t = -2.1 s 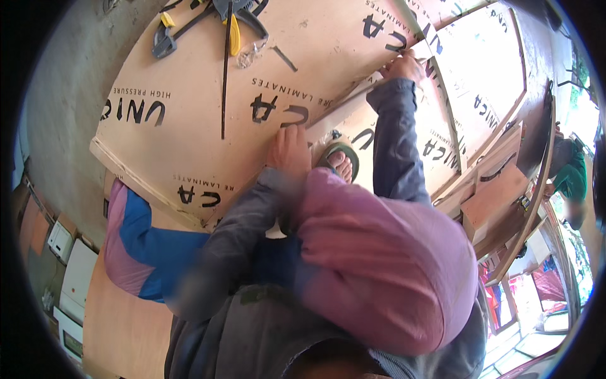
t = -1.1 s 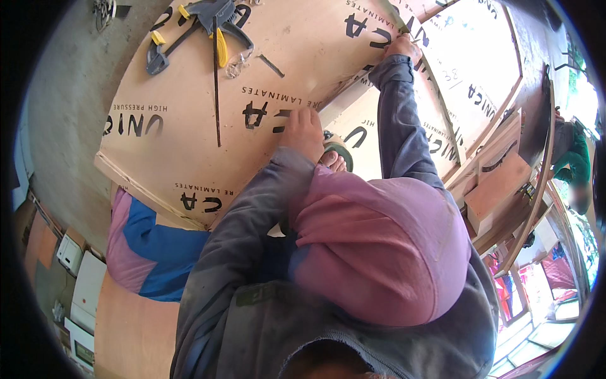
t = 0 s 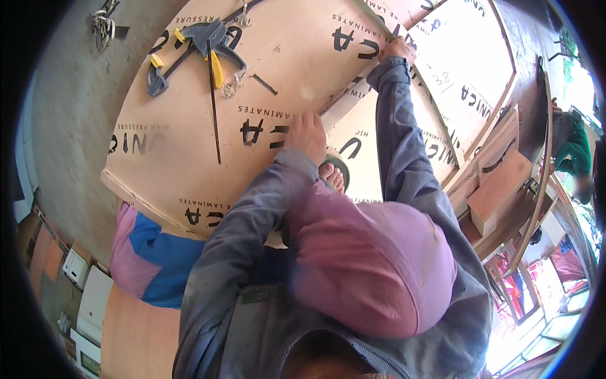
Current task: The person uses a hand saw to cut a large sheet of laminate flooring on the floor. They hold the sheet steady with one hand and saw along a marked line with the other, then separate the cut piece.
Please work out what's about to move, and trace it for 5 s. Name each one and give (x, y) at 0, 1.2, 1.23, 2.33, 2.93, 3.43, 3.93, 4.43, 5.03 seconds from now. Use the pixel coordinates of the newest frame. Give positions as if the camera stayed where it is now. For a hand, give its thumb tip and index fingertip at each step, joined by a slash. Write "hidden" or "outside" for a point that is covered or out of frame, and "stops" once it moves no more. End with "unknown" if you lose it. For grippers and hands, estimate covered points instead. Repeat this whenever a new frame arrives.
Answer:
long flat metal saw blade: (360, 80) (389, 69) (388, 67) (387, 66) (372, 61) (389, 62) (380, 61) (378, 58) (393, 53)
left hand: (317, 134)/(313, 117) (331, 119)/(330, 101) (331, 119)/(331, 99) (332, 116)/(331, 100) (332, 117)/(331, 102) (337, 112)/(336, 97) (336, 114)/(337, 96) (338, 113)/(338, 95) (348, 100)/(348, 83)
right hand: (394, 39)/(394, 43) (437, 31)/(428, 33) (436, 29)/(429, 32) (433, 26)/(426, 30) (399, 28)/(402, 29) (435, 23)/(427, 28) (410, 24)/(415, 28) (410, 25)/(411, 24) (431, 17)/(427, 20)

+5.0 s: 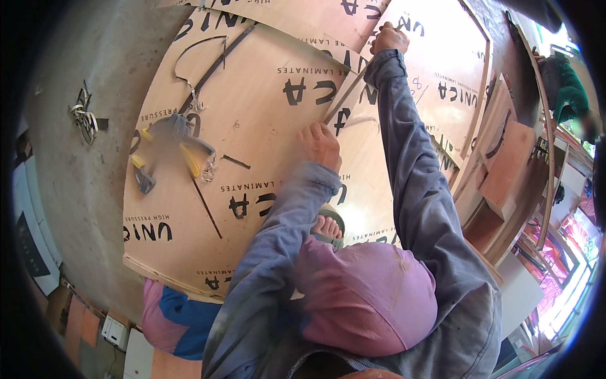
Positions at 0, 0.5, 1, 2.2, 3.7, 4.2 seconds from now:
long flat metal saw blade: (360, 78) (360, 76) (371, 70) (347, 205) (358, 121) (360, 125)
left hand: (325, 145)/(320, 128) (329, 143)/(323, 123) (333, 134)/(329, 116) (306, 239)/(294, 226) (315, 180)/(299, 171) (311, 183)/(296, 169)
right hand: (386, 25)/(383, 29) (386, 25)/(379, 28) (400, 18)/(393, 23) (388, 140)/(368, 146) (389, 59)/(379, 66) (394, 64)/(382, 66)

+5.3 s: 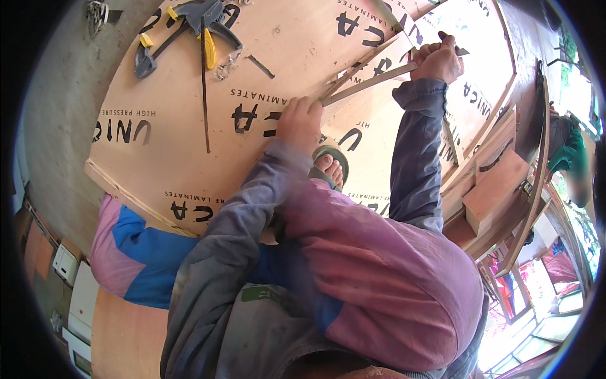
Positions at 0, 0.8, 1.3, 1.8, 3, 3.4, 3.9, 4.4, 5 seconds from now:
long flat metal saw blade: (393, 74) (385, 67) (371, 63) (400, 54) (459, 58) (433, 52) (427, 46) (411, 47) (400, 47)
thin dark laminate offcut strip: (347, 76) (347, 76) (347, 76) (347, 76) (363, 64) (352, 46) (342, 42) stops
left hand: (317, 119)/(318, 111) (323, 104)/(321, 103) (326, 99)/(322, 99) (345, 86)/(340, 86) (337, 73)/(336, 68) (322, 41)/(317, 41) (367, 86)/(358, 68) (363, 86)/(359, 70) (360, 87)/(357, 71)
right hand: (452, 40)/(440, 36) (427, 30)/(419, 30) (401, 27)/(400, 30) (441, 22)/(435, 23) (516, 37)/(507, 33) (493, 27)/(484, 25) (479, 23)/(471, 21) (444, 16)/(446, 16) (429, 15)/(431, 15)

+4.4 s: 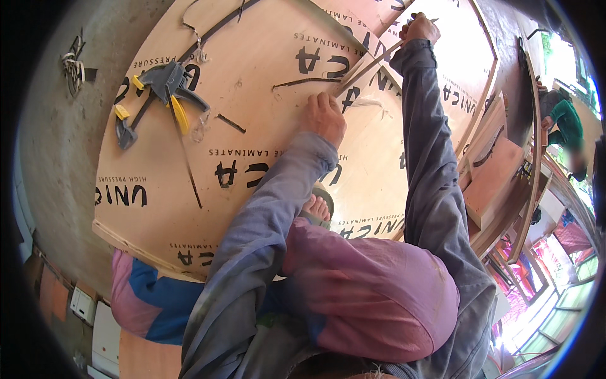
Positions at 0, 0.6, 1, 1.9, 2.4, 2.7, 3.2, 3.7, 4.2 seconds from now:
long flat metal saw blade: (381, 59) (370, 60) (376, 52) (353, 181) (364, 188) (364, 187) (346, 160) (325, 130) (326, 130)
left hand: (335, 116)/(328, 100) (332, 118)/(326, 102) (329, 114)/(321, 102) (273, 205)/(262, 186) (295, 170)/(284, 151) (290, 173)/(283, 152) (265, 194)/(261, 176) (279, 195)/(267, 185) (280, 195)/(265, 188)
right hand: (409, 18)/(410, 17) (393, 20)/(395, 20) (403, 18)/(407, 12) (421, 112)/(405, 108) (432, 131)/(416, 126) (434, 131)/(419, 125) (420, 111)/(402, 107) (372, 73)/(360, 75) (369, 71)/(358, 74)

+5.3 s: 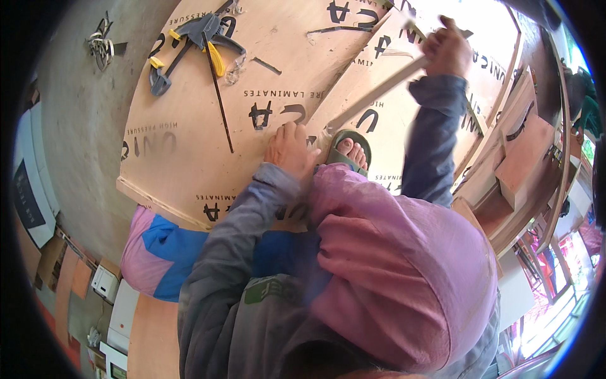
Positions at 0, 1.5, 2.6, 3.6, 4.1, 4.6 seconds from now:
long flat metal saw blade: (398, 79) (391, 128) (383, 124) (366, 83) (357, 82) (380, 66)
left hand: (315, 148)/(300, 131) (303, 142)/(296, 130) (320, 157)/(319, 159) (316, 141)/(299, 122) (318, 141)/(300, 128) (333, 117)/(318, 100)
right hand: (442, 17)/(433, 21) (446, 82)/(428, 79) (380, 145)/(371, 127) (384, 65)/(374, 46) (396, 28)/(384, 34) (428, 8)/(417, 6)

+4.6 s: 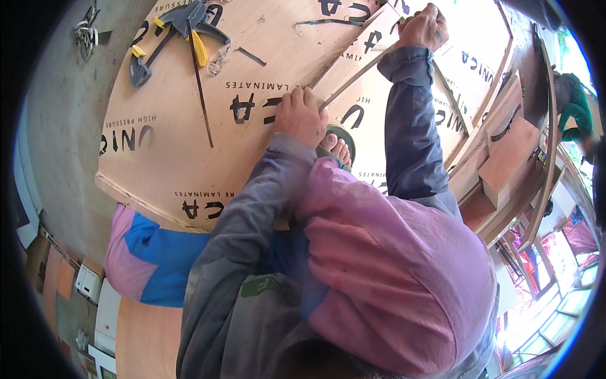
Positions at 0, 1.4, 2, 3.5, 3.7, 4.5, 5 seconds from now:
long flat metal saw blade: (375, 62) (376, 48) (390, 40) (394, 34) (391, 33) (392, 31) (399, 29)
left hand: (322, 110)/(308, 91) (332, 95)/(315, 86) (339, 86)/(322, 74) (349, 78)/(328, 63) (350, 76)/(332, 60) (349, 73)/(331, 56) (350, 73)/(334, 60)
right hand: (431, 9)/(420, 6) (413, 5)/outside outside outside outside stops

